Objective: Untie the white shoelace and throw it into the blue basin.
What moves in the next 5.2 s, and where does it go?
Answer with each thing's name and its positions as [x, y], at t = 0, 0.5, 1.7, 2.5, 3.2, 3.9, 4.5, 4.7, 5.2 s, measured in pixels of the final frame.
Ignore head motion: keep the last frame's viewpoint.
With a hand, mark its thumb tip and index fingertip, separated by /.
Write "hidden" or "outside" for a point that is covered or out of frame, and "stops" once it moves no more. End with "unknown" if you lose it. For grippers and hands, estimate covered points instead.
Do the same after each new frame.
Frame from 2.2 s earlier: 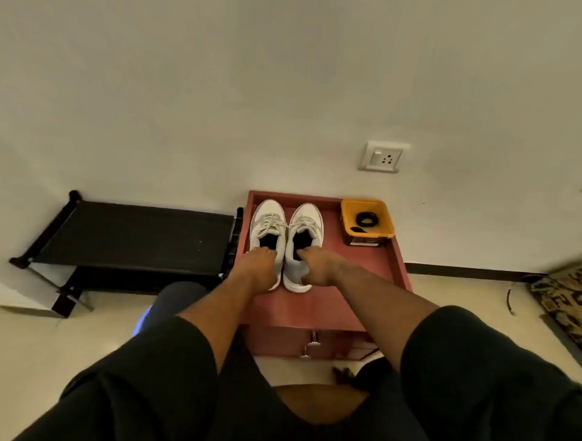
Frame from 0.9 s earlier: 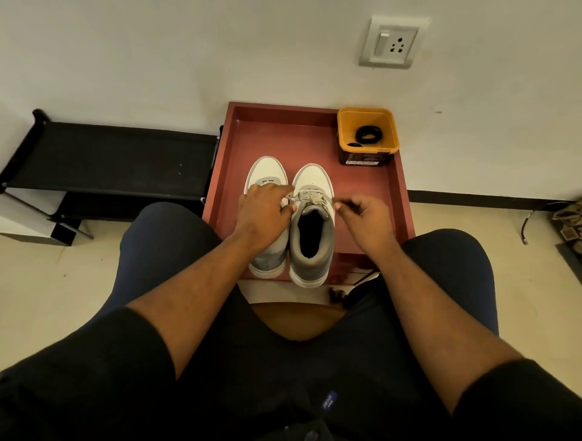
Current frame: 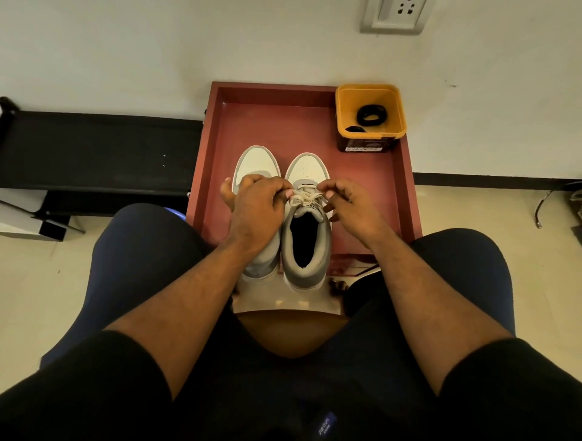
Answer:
left hand: [286, 187]/[291, 187] [284, 188]/[291, 188] [249, 171]/[259, 171] [302, 197]/[306, 197] [246, 157]/[243, 174] [298, 232]/[284, 179] [280, 224]/[273, 210] [292, 216]/[283, 209] [289, 207]/[283, 192]
right hand: [329, 192]/[318, 188] [326, 196]/[323, 197] [353, 186]/[354, 180] [315, 203]/[312, 201] [359, 182]/[361, 173] [314, 226]/[320, 193] [326, 230]/[317, 195] [309, 221]/[311, 190] [345, 191]/[346, 189]

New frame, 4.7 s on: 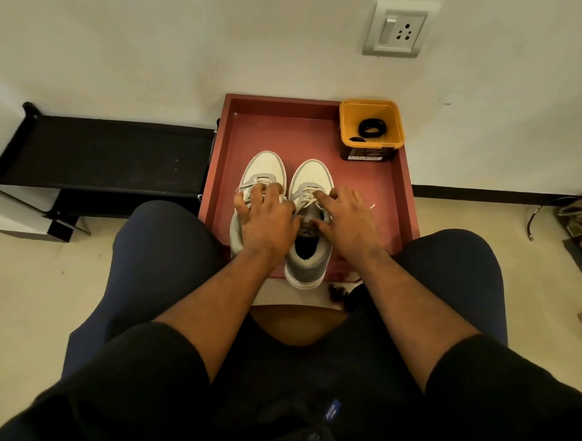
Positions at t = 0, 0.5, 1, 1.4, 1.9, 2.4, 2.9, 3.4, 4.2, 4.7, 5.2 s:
white and grey sneaker (right foot): [308, 224] [309, 221] [314, 223] [315, 224] [315, 224] [314, 225] [315, 225] [319, 229] stops
white shoelace: [307, 198] [315, 199] [319, 199] [318, 201] [314, 200] [308, 201] [305, 201] [317, 205] [323, 203] [325, 203] [315, 202]
left hand: [300, 214]/[291, 208] [297, 206]/[292, 193] [301, 209]/[299, 201] [308, 211]/[303, 192] [299, 198]/[294, 177] [284, 183]/[274, 169] [231, 164]/[231, 165] [304, 221]/[299, 215] [304, 218]/[303, 203] [306, 219]/[304, 203] [308, 219]/[308, 203]
right hand: [315, 220]/[318, 191] [349, 194]/[349, 191] [355, 189]/[352, 186] [336, 194]/[345, 183] [325, 216]/[324, 206] [325, 216]/[324, 206] [325, 215]/[324, 206] [337, 215]/[334, 208] [345, 194]/[348, 184] [356, 187]/[358, 186] [323, 206]/[323, 202]

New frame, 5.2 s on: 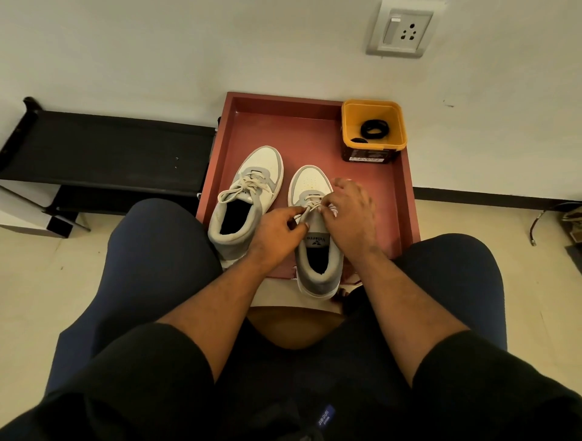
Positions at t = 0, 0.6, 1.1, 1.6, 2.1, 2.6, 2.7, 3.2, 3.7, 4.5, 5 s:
white shoelace: [314, 203] [321, 206] [317, 210] [317, 211] [301, 206] [314, 208] [314, 207] [311, 207] [310, 207] [315, 208] [324, 209]
left hand: [307, 220]/[308, 204] [317, 209]/[314, 204] [311, 215]/[309, 207] [309, 209]/[310, 198] [258, 179]/[261, 176] [313, 220]/[313, 211] [312, 215]/[312, 213] [311, 205]/[297, 196] [293, 214]/[293, 214] [299, 215]/[296, 204] [300, 215]/[298, 205]
right hand: [322, 207]/[323, 204] [325, 217]/[325, 207] [323, 223]/[319, 218] [320, 220]/[317, 216] [322, 221]/[318, 214] [321, 219]/[318, 213] [322, 219]/[318, 214] [327, 221]/[323, 219] [324, 219]/[322, 199] [323, 201]/[329, 189] [362, 186]/[366, 176]

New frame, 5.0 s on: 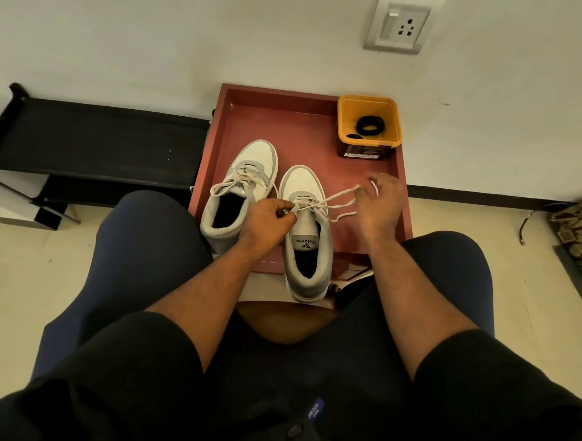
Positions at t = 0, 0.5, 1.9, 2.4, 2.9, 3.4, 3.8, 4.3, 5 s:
white shoelace: [318, 204] [316, 203] [301, 203] [302, 203] [306, 204] [300, 204] [290, 201] [308, 206] [320, 205]
left hand: [294, 210]/[292, 200] [292, 211]/[293, 200] [282, 194]/[282, 197] [286, 192]/[289, 193] [301, 210]/[300, 203] [295, 197]/[292, 186] [266, 190]/[270, 181] [308, 209]/[298, 206] [307, 214]/[306, 190]
right hand: [357, 181]/[361, 172] [347, 184]/[346, 181] [314, 213]/[309, 207] [315, 213]/[309, 213] [313, 212]/[307, 208] [313, 213]/[308, 208] [312, 212]/[307, 206] [324, 213]/[320, 211] [329, 197]/[324, 196]

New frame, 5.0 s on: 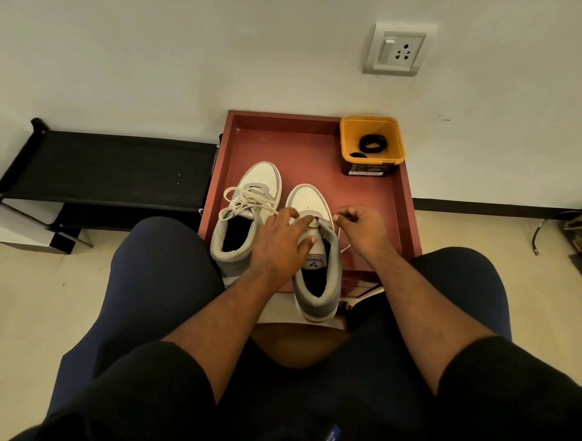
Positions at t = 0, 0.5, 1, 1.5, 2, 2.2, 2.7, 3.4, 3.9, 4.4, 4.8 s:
white shoelace: [326, 224] [318, 219] [315, 218] [320, 211] [320, 208] [338, 210] [330, 213] [326, 210] [321, 213] [290, 168] [276, 173]
left hand: [313, 234]/[312, 210] [305, 239]/[324, 219] [304, 243]/[321, 215] [304, 243]/[322, 214] [305, 244]/[320, 213] [303, 244]/[320, 214] [306, 244]/[321, 214] [299, 219]/[295, 206] [302, 212]/[303, 213] [255, 144]/[262, 138] [254, 132]/[256, 128]
right hand: [334, 216]/[330, 215] [327, 213]/[322, 216] [322, 218]/[318, 218] [320, 216]/[322, 222] [321, 218]/[319, 218] [365, 192]/[364, 192] [343, 205]/[343, 202] [328, 220]/[319, 210] [333, 209]/[333, 203] [320, 223]/[317, 213] [319, 223]/[315, 214]

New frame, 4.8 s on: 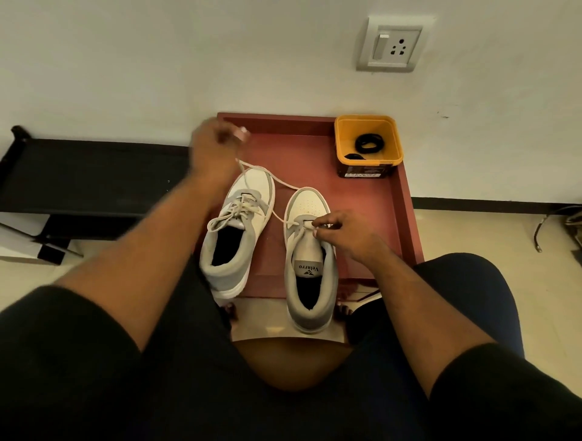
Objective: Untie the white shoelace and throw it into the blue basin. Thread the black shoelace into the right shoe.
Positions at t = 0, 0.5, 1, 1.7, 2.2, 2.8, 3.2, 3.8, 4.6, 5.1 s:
white shoelace: [267, 180] [284, 193] [285, 188] [259, 172] [253, 163] [87, 162] [52, 227] [121, 268] hidden hidden
left hand: [243, 138]/[245, 133] [293, 222]/[295, 223] [297, 217]/[292, 217] [231, 164]/[233, 164] [232, 161]/[232, 162] [21, 98]/[32, 101] [30, 212]/[37, 210] [104, 267]/[110, 257] [183, 171]/[194, 160] [341, 157]/[336, 144]
right hand: [315, 231]/[311, 221] [316, 231]/[311, 224] [318, 230]/[312, 226] [295, 188]/[294, 185] [278, 162]/[275, 165] [44, 110]/[43, 110] [48, 210]/[46, 213] [116, 255]/[111, 250] [196, 159]/[197, 157] [386, 137]/[382, 132]

